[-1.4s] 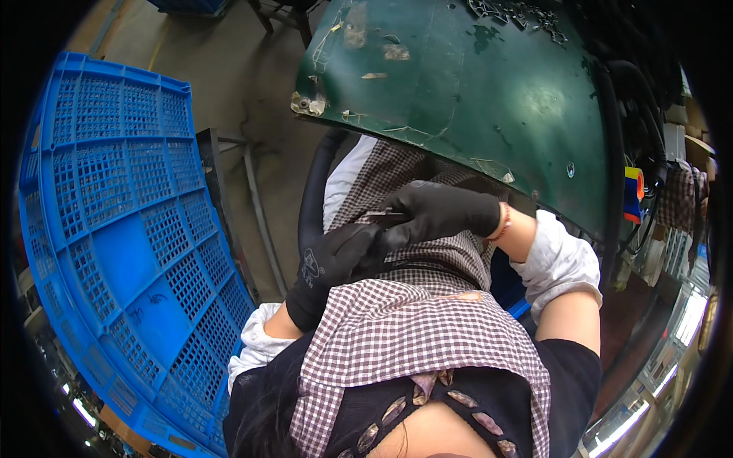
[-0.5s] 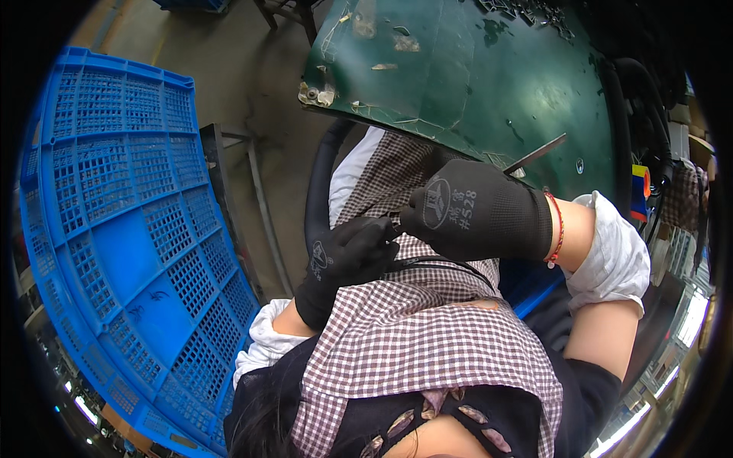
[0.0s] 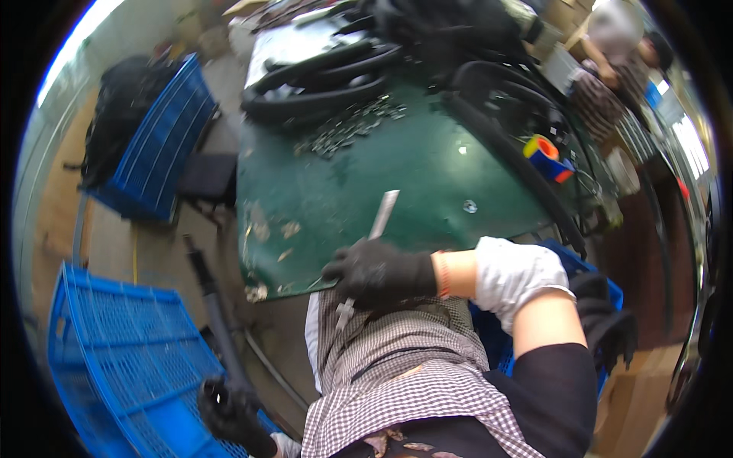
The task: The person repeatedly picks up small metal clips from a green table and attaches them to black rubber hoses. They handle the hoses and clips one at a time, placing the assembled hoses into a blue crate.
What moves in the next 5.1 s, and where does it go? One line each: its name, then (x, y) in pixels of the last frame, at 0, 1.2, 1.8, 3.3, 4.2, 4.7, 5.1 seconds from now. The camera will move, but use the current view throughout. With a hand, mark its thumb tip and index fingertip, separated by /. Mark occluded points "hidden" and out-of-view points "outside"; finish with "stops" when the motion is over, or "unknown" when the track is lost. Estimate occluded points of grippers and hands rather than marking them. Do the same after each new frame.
flat metal tool: (369, 254) hidden hidden (431, 122) (361, 242) (353, 296) (349, 298)
curved black hose: (221, 330) (563, 431) hidden hidden hidden hidden hidden
curved black hose: hidden hidden hidden (365, 61) (238, 351) (294, 376) (307, 370)
small metal clip: hidden hidden hidden hidden (338, 259) (327, 300) (326, 295)
left hand: (226, 391)/(205, 378) (348, 241)/(369, 231) (347, 265)/(357, 251) (341, 102)/(337, 74) (197, 335)/(208, 315) (271, 363)/(278, 349) (303, 350)/(309, 337)
right hand: (351, 303)/(351, 292) (590, 408)/(584, 422) (607, 393)/(612, 393) (432, 127)/(428, 126) (333, 255)/(327, 258) (324, 299)/(317, 305) (327, 304)/(321, 305)

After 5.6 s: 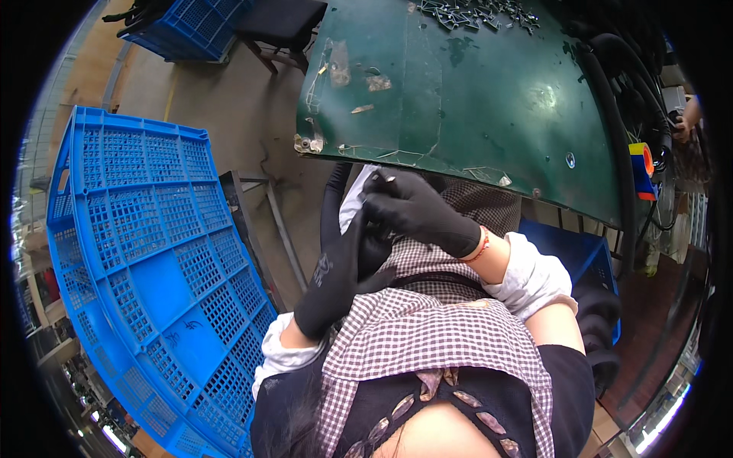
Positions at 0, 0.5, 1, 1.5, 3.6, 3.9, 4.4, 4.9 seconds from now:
flat metal tool: (389, 183) (434, 194) (412, 225) (410, 228) (489, 199) (488, 198) (454, 157) (401, 190)
curved black hose: (332, 218) (326, 215) (325, 218) (327, 215) (331, 235) (332, 235) (281, 267) (303, 316)
small metal clip: (365, 197) (404, 215) hidden hidden hidden hidden hidden hidden
left hand: (385, 260)/(365, 208) (377, 241)/(373, 223) (393, 239)/(383, 223) (388, 245)/(390, 225) (408, 284)/(404, 260) (408, 285)/(407, 260) (233, 313)/(217, 285) (127, 323)/(109, 312)
right hand: (365, 199)/(364, 198) (409, 218)/(390, 180) (399, 230)/(387, 196) (389, 247)/(398, 232) (455, 244)/(446, 239) (449, 250)/(447, 244) (453, 182)/(450, 152) (402, 218)/(391, 193)

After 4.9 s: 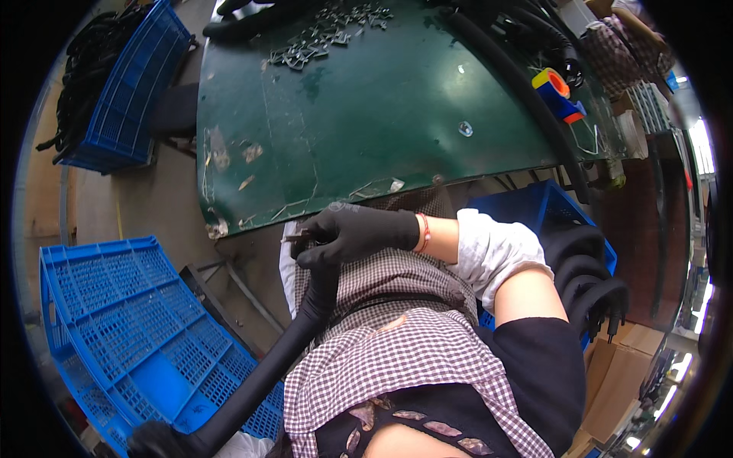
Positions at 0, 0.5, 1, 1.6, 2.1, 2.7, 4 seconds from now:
flat metal tool: (300, 238) (350, 231) hidden hidden (400, 25) (404, 46) (303, 270)
curved black hose: (269, 372) (245, 295) (234, 276) (247, 280) (243, 269) (256, 284) (248, 296)
pile of metal clips: (330, 34) (330, 34) (330, 34) (331, 54) (331, 72) stops
left hand: (140, 418)/(123, 413) (220, 316)/(175, 314) (255, 273)/(237, 258) (262, 279)/(243, 264) (260, 272)/(241, 259) (274, 287)/(248, 269) (312, 294)/(294, 272)
right hand: (307, 263)/(295, 243) (310, 269)/(317, 253) (321, 60)/(319, 58) (340, 18)/(347, 4) (391, 25)/(402, 18) (398, 58)/(408, 53) (296, 305)/(299, 288)

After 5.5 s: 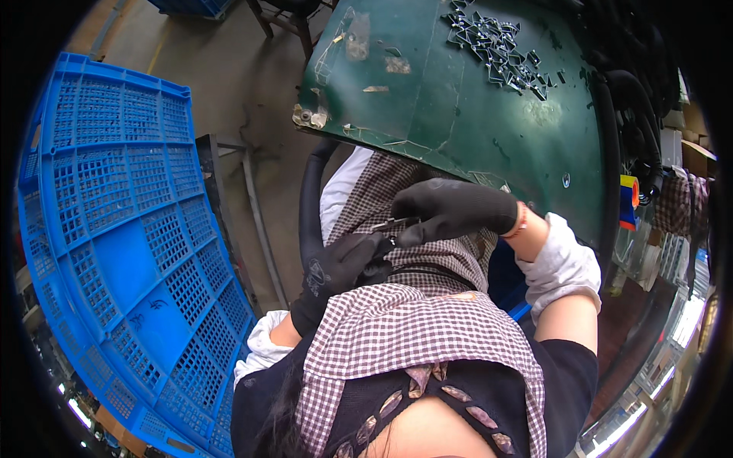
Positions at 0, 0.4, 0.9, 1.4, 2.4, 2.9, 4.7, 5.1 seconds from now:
flat metal tool: (395, 223) (466, 198) (476, 194) (462, 165) hidden hidden hidden (581, 193)
curved black hose: (310, 218) (310, 212) (310, 216) (228, 102) (464, 449) (399, 407) hidden hidden
left hand: (384, 265)/(376, 237) (387, 264)/(377, 232) (378, 265)/(379, 236) (206, 193)/(190, 159) (535, 243)/(532, 235) (540, 276)/(535, 264) (499, 262)/(507, 249) (445, 200)/(456, 178)
right hand: (401, 235)/(408, 222) (440, 226)/(432, 222) (434, 230)/(432, 223) (403, 187)/(407, 169) (478, 444)/(469, 449) (404, 400)/(393, 402) (521, 421)/(519, 423) (577, 191)/(580, 187)

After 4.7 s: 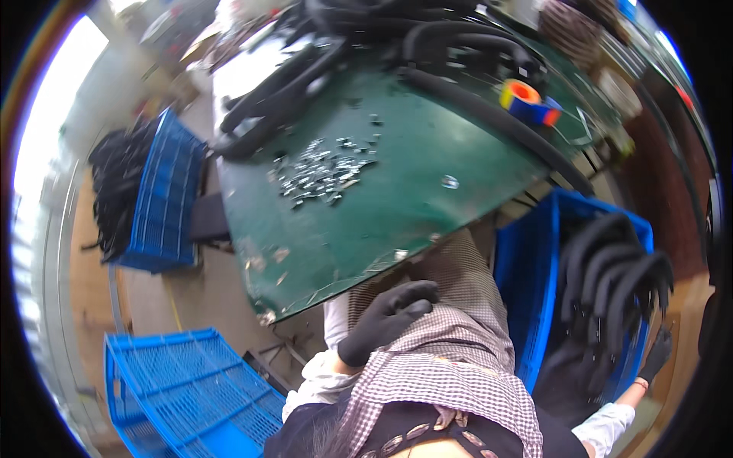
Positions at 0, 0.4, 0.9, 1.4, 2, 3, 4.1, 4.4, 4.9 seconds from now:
flat metal tool: hidden (460, 174) (407, 140) (402, 140) (404, 139) (414, 194) (366, 341) (353, 337) (371, 341)
curved black hose: (266, 92) (266, 92) (266, 92) (280, 81) (287, 163) (279, 307) (307, 376) stops
small metal clip: hidden hidden hidden hidden hidden (401, 196) (339, 352) (344, 349) (347, 342)
left hand: (426, 306)/(434, 287) (361, 306)/(363, 285) (300, 231)/(291, 211) (272, 105)/(255, 91) (259, 221)/(244, 196) (326, 225)/(297, 204) (343, 366)/(332, 347) (351, 359)/(336, 346) (365, 361)/(353, 350)
right hand: (661, 329)/(662, 331) (455, 179)/(456, 172) (377, 135)/(377, 129) (367, 143)/(363, 134) (373, 132)/(376, 128) (410, 201)/(400, 191) (355, 350)/(335, 350) (350, 351)/(335, 341) (362, 357)/(363, 349)

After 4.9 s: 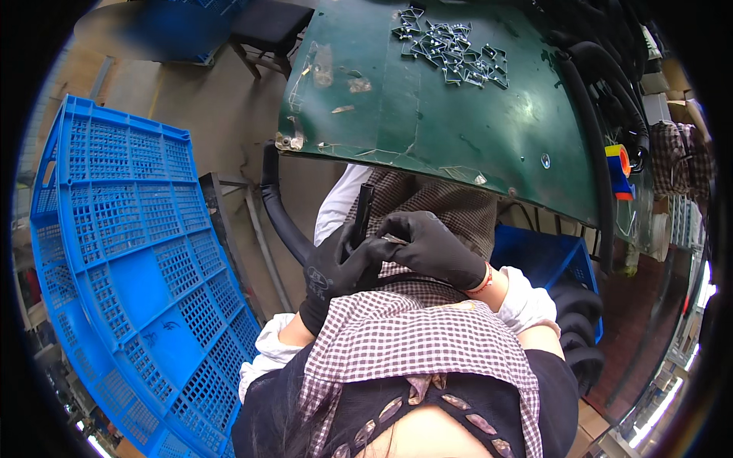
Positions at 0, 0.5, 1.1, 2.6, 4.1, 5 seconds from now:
flat metal tool: (397, 239) (426, 210) (415, 215) (463, 217) (396, 163) (523, 183)
curved black hose: (292, 235) (307, 238) (305, 236) (309, 233) (233, 307) (402, 300)
small metal clip: (385, 224) (396, 218) (397, 238) hidden hidden hidden
left hand: (375, 257)/(381, 237) (382, 280)/(365, 244) (383, 285)/(373, 262) (383, 285)/(370, 261) (146, 410)/(153, 406) (247, 224)/(252, 207)
right hand: (378, 250)/(379, 241) (399, 246)/(387, 222) (404, 258)/(392, 244) (443, 245)/(433, 236) (390, 186)/(376, 155) (501, 187)/(489, 184)

